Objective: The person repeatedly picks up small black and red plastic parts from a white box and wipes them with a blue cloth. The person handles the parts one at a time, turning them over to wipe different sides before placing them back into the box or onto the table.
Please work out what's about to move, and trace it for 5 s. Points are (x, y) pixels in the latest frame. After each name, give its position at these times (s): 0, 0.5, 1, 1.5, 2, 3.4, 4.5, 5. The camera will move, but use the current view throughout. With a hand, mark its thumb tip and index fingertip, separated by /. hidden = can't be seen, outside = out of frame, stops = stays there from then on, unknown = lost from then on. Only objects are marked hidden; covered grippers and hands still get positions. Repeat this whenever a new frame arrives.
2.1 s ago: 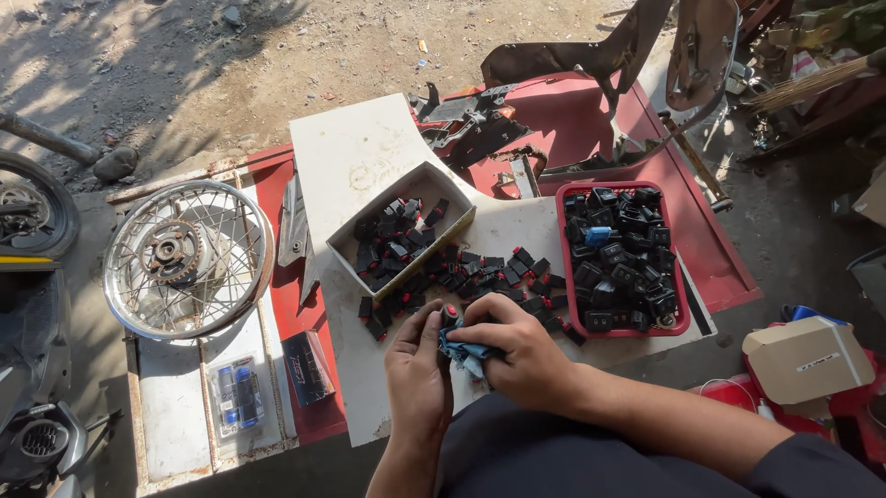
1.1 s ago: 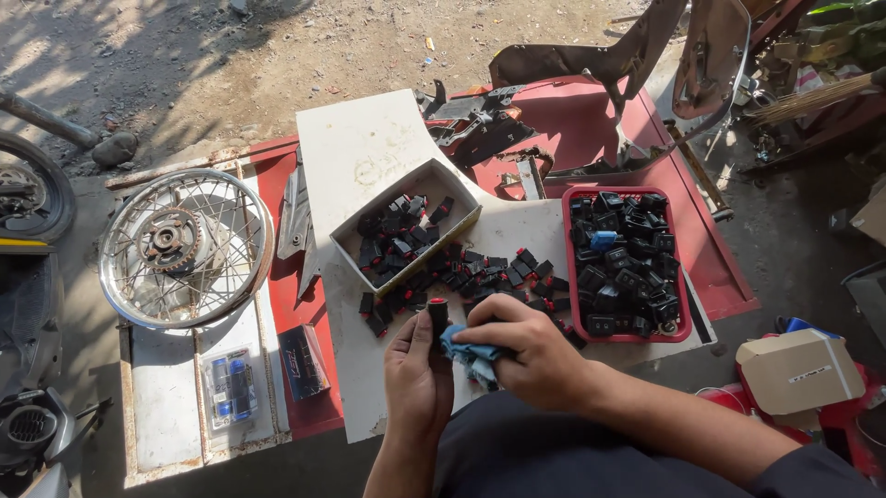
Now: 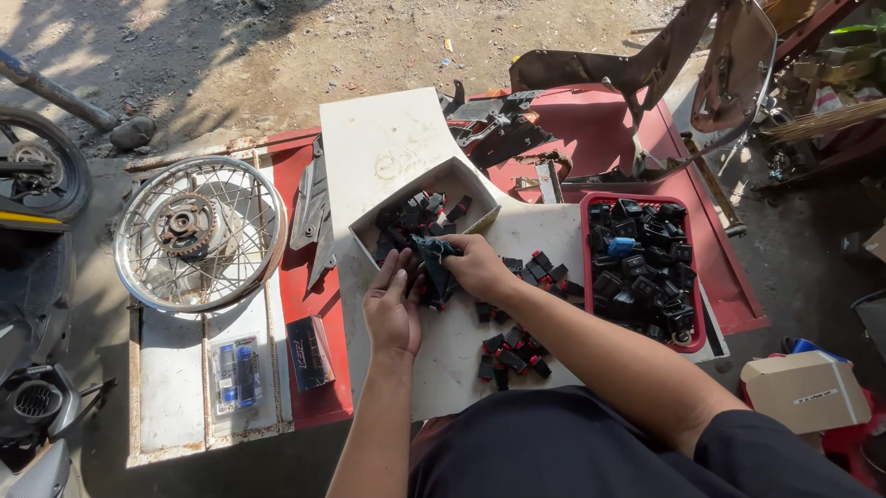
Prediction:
blue cloth: (435, 260) (477, 297) (475, 319) (471, 302) (484, 304) (476, 308) (511, 290) (503, 328)
small black and red plastic switch: hidden (444, 304) (459, 314) (454, 314) (443, 295) (462, 317) (476, 315) (468, 318)
left hand: (402, 273)/(394, 251) (447, 312)/(444, 305) (463, 321)/(462, 306) (452, 304)/(452, 283) (434, 303)/(439, 285) (456, 310)/(466, 291) (466, 317)/(469, 285) (480, 339)/(475, 303)
right hand: (443, 263)/(419, 246) (495, 305)/(470, 286) (496, 318)/(468, 306) (491, 321)/(463, 292) (512, 320)/(474, 297) (499, 331)/(474, 295) (537, 306)/(505, 274) (525, 341)/(484, 317)

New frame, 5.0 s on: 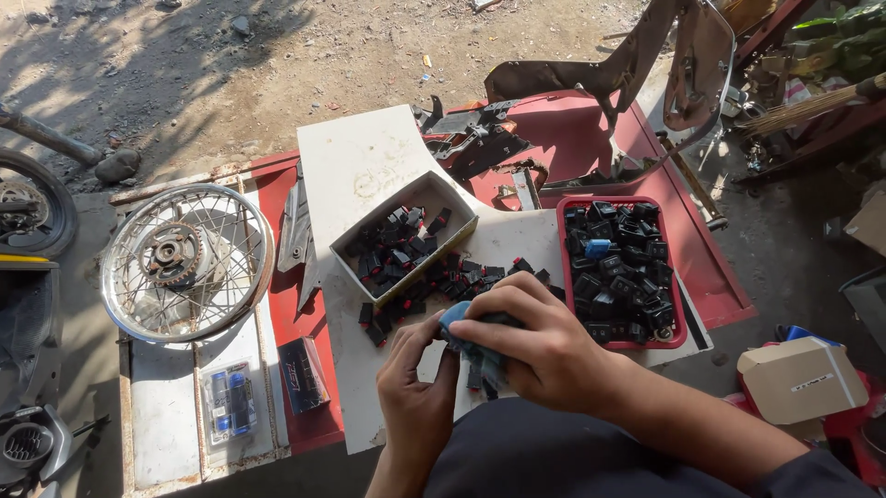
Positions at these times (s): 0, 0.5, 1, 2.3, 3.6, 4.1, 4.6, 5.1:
blue cloth: (473, 339) (458, 299) (461, 293) (478, 302) (448, 314) (460, 346) (478, 331) (469, 333)
small black and red plastic switch: (443, 331) (427, 321) hidden hidden hidden hidden hidden hidden
small black and red plastic switch: hidden hidden (397, 299) (448, 300) (437, 324) (434, 313) (443, 321) (446, 328)
left hand: (457, 351)/(449, 315) (442, 330)/(433, 310) (406, 293)/(400, 281) (456, 310)/(448, 289) (428, 313)/(446, 296) (423, 316)/(431, 297) (430, 318)/(438, 303) (445, 322)/(462, 309)
right hand: (497, 350)/(453, 329) (479, 310)/(449, 299) (483, 292)/(455, 281) (501, 309)/(467, 291) (463, 336)/(440, 303) (485, 354)/(453, 347) (506, 331)/(467, 321) (501, 339)/(457, 324)

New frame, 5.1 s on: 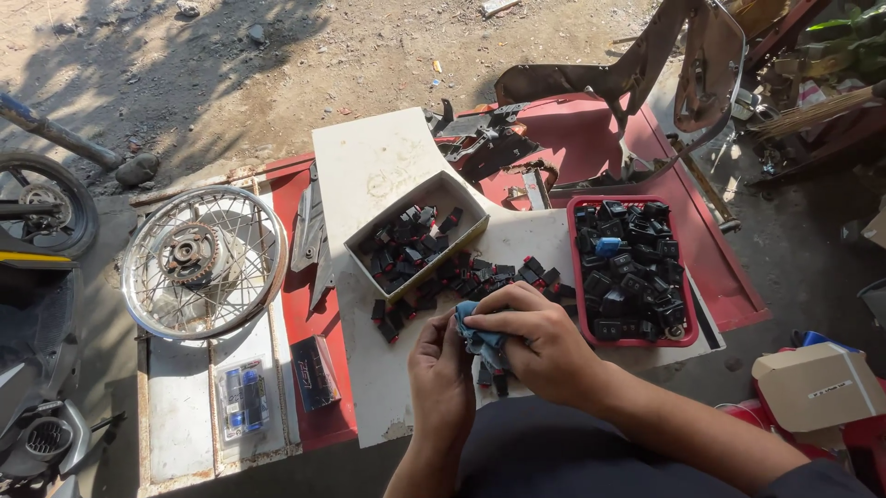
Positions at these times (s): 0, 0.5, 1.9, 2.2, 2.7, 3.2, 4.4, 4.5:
blue cloth: (479, 333) (472, 341) (480, 366) (483, 336) (463, 317) (495, 307) (507, 308) (503, 317)
small black and red plastic switch: (455, 329) (449, 320) (446, 324) (452, 332) (411, 314) hidden hidden hidden
small black and red plastic switch: hidden hidden hidden hidden hidden (451, 306) (475, 322) (472, 324)
left hand: (455, 323)/(472, 311) (435, 320)/(456, 314) (432, 323)/(436, 304) (469, 349)/(455, 316) (425, 312)/(415, 300) (465, 304)/(455, 300) (491, 330)/(482, 314) (489, 332)/(480, 314)
right hand: (511, 340)/(467, 325) (489, 354)/(458, 325) (506, 365)/(464, 353) (495, 353)/(463, 329) (486, 327)/(450, 310) (512, 307)/(486, 291) (529, 309)/(498, 293) (517, 317)/(491, 305)

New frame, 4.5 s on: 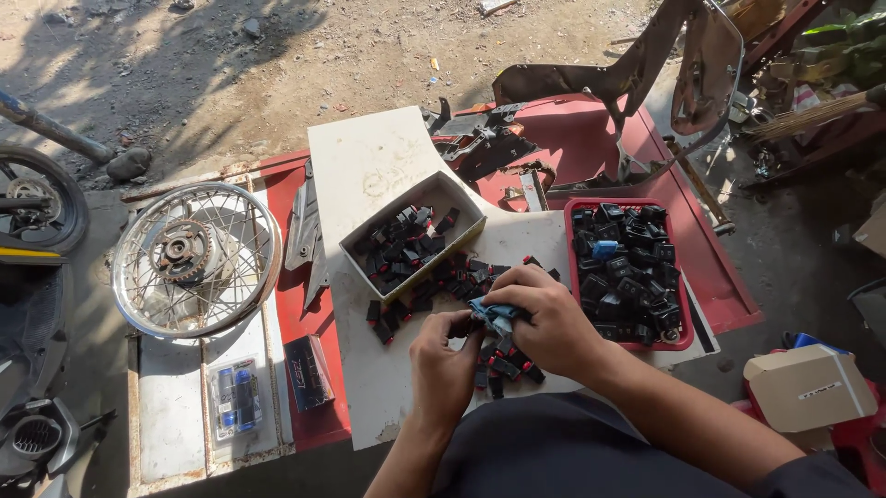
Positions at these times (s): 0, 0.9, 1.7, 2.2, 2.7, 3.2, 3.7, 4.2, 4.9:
blue cloth: (497, 317) (492, 325) (485, 305) (464, 323) (479, 349) (471, 312) (447, 323) (458, 353) (442, 307)
small black and red plastic switch: (465, 324) (460, 322) (447, 311) (446, 317) (430, 301) (431, 299) (426, 304) (436, 326) (427, 311)
left hand: (483, 331)/(474, 313) (476, 326)/(469, 313) (462, 325)/(455, 302) (448, 324)/(443, 290) (421, 313)/(425, 292) (417, 308)/(423, 287) (426, 311)/(435, 290) (414, 317)/(428, 296) (420, 304)/(432, 288)
right hand: (510, 317)/(484, 304) (511, 327)/(480, 316) (499, 312)/(475, 283) (488, 338)/(451, 305) (505, 353)/(462, 342) (505, 326)/(458, 300) (468, 341)/(439, 309) (474, 365)/(434, 340) (463, 317)/(429, 291)

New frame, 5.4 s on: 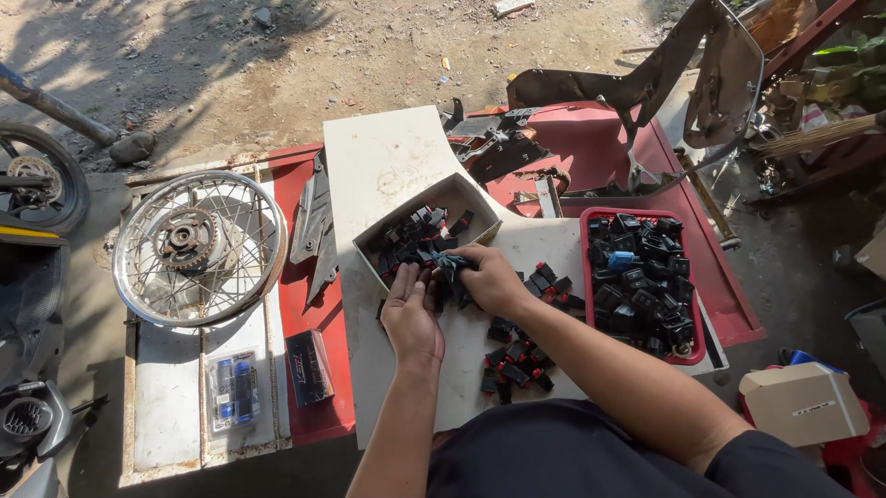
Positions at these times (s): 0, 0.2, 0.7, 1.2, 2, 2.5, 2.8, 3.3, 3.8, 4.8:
blue cloth: (450, 274) (489, 271) (517, 290) (501, 305) (508, 316) (509, 317) (508, 331) (494, 316) (506, 323) (500, 288)
small black and red plastic switch: hidden hidden hidden (482, 308) (482, 322) (481, 326) (481, 334) (476, 315) (481, 324) (474, 299)
left hand: (420, 284)/(403, 264) (428, 287)/(430, 273) (498, 317)/(493, 308) (489, 314)/(484, 300) (487, 333)/(487, 315) (479, 336)/(478, 319) (481, 340)/(481, 327) (479, 326)/(476, 310) (486, 335)/(483, 321) (484, 318)/(481, 296)
right hand: (465, 274)/(442, 254) (499, 270)/(477, 248) (531, 293)/(510, 273) (518, 311)/(490, 290) (511, 310)/(489, 309) (522, 316)/(489, 309) (528, 330)/(492, 320) (517, 333)/(483, 295) (527, 325)/(491, 309) (517, 304)/(494, 269)

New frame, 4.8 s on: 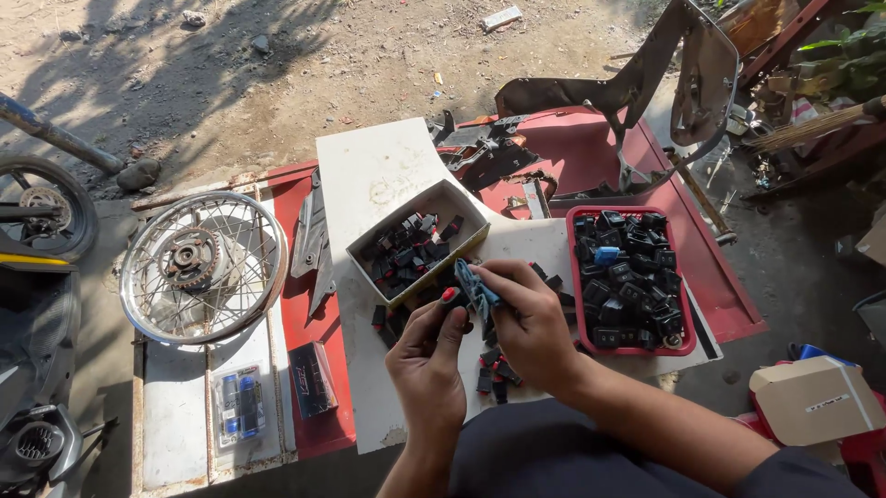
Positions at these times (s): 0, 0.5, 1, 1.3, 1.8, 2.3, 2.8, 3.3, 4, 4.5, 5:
blue cloth: (475, 289) (476, 319) (473, 329) (475, 318) (479, 338) (467, 339) (439, 299) (464, 288) (424, 322) (463, 327) (491, 325)
small black and red plastic switch: (451, 300) (450, 300) (445, 299) (456, 321) (442, 322) (445, 335) (414, 291) hidden hidden hidden hidden
small black and red plastic switch: hidden hidden hidden hidden hidden hidden hidden hidden (417, 333) (454, 348) (472, 335)
left hand: (461, 318)/(459, 298) (455, 316)/(455, 296) (449, 316)/(447, 286) (459, 320)/(472, 300) (436, 324)/(429, 306) (446, 332)/(453, 306) (408, 286)/(410, 281) (379, 301)/(374, 284) (407, 328)/(410, 320) (443, 320)/(459, 309) (465, 322)/(476, 305)
right hand: (493, 303)/(468, 270) (499, 325)/(459, 294) (494, 343)/(462, 308) (496, 328)/(464, 302) (498, 344)/(462, 324) (482, 350)/(451, 326) (449, 298)/(429, 277) (473, 287)/(456, 270) (441, 328)/(416, 304) (477, 331)/(448, 314) (500, 331)/(480, 304)

